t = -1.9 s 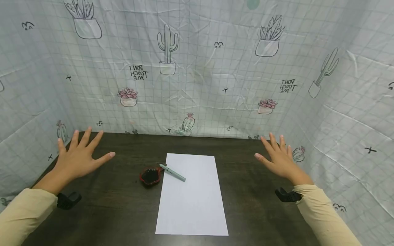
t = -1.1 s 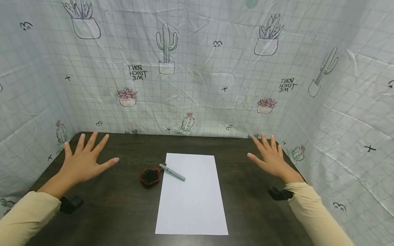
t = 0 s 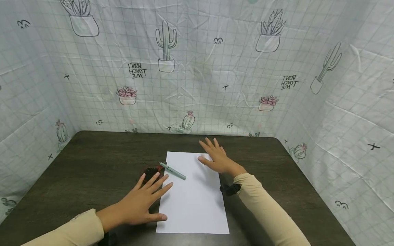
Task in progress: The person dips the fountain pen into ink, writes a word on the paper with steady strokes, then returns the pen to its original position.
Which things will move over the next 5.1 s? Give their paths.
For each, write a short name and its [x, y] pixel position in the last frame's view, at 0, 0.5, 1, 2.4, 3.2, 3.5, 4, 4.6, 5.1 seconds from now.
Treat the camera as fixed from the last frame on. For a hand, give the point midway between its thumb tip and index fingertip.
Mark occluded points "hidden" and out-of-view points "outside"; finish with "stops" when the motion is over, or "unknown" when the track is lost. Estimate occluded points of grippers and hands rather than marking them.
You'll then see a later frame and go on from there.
pale green fountain pen: [174, 172] [174, 172] [174, 172] [174, 171] [173, 170] [174, 167] [175, 164] [176, 162] [180, 156]
left hand: [177, 198] [179, 210] unknown
right hand: [206, 149] [194, 155] [190, 154] [175, 166] [175, 167] [177, 164] [177, 157] [179, 154] [181, 156]

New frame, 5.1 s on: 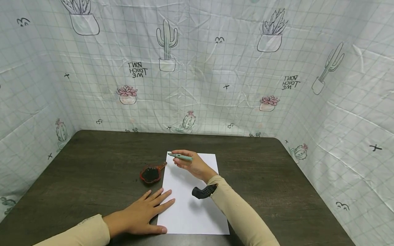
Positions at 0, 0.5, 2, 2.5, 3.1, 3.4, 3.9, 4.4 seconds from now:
pale green fountain pen: [180, 156] [185, 156] [166, 165] [166, 163] [166, 165] [163, 166] [164, 163] [167, 164]
right hand: [181, 156] [182, 156] [166, 171] [166, 169] [166, 172] [163, 172] [164, 169] [166, 171]

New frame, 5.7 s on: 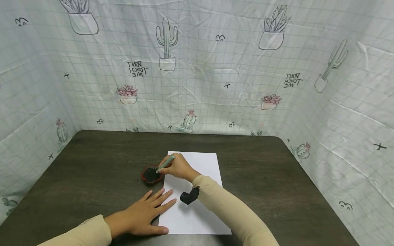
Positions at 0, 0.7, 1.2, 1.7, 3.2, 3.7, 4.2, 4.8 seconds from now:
pale green fountain pen: [166, 164] [162, 166] [165, 164] [163, 168] [177, 156] [198, 157] [205, 159] [198, 161]
right hand: [166, 170] [162, 172] [165, 170] [163, 173] [174, 161] [194, 160] [200, 164] [195, 167]

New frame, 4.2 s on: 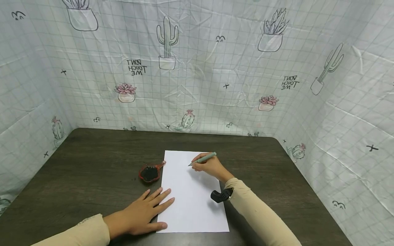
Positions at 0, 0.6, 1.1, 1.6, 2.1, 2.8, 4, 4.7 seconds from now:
pale green fountain pen: [203, 159] [196, 160] [194, 161] [192, 161] [190, 162] [193, 162] [202, 162] [209, 163]
right hand: [199, 163] [193, 167] [192, 167] [190, 167] [190, 169] [192, 168] [201, 168] [207, 168]

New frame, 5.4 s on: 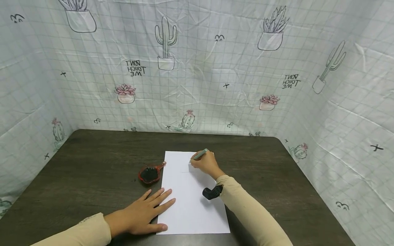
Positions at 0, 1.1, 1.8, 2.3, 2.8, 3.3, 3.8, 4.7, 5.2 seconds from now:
pale green fountain pen: [199, 156] [198, 158] [199, 163] [199, 168] [198, 173] [195, 178] [199, 169] [201, 169] [205, 174]
right hand: [198, 160] [198, 162] [199, 167] [199, 172] [197, 178] [193, 183] [197, 173] [200, 173] [204, 178]

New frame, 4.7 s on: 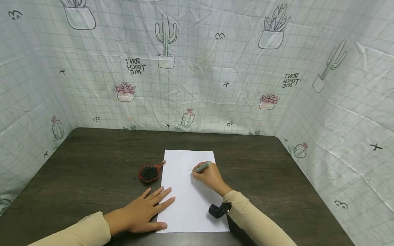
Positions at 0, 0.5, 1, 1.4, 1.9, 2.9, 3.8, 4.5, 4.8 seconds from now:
pale green fountain pen: [201, 168] [205, 173] [210, 177] [214, 179] [224, 177] [200, 167] [186, 168] [173, 170] [170, 172]
right hand: [200, 172] [204, 177] [208, 181] [212, 184] [221, 180] [199, 160] [191, 155] [175, 164] [172, 167]

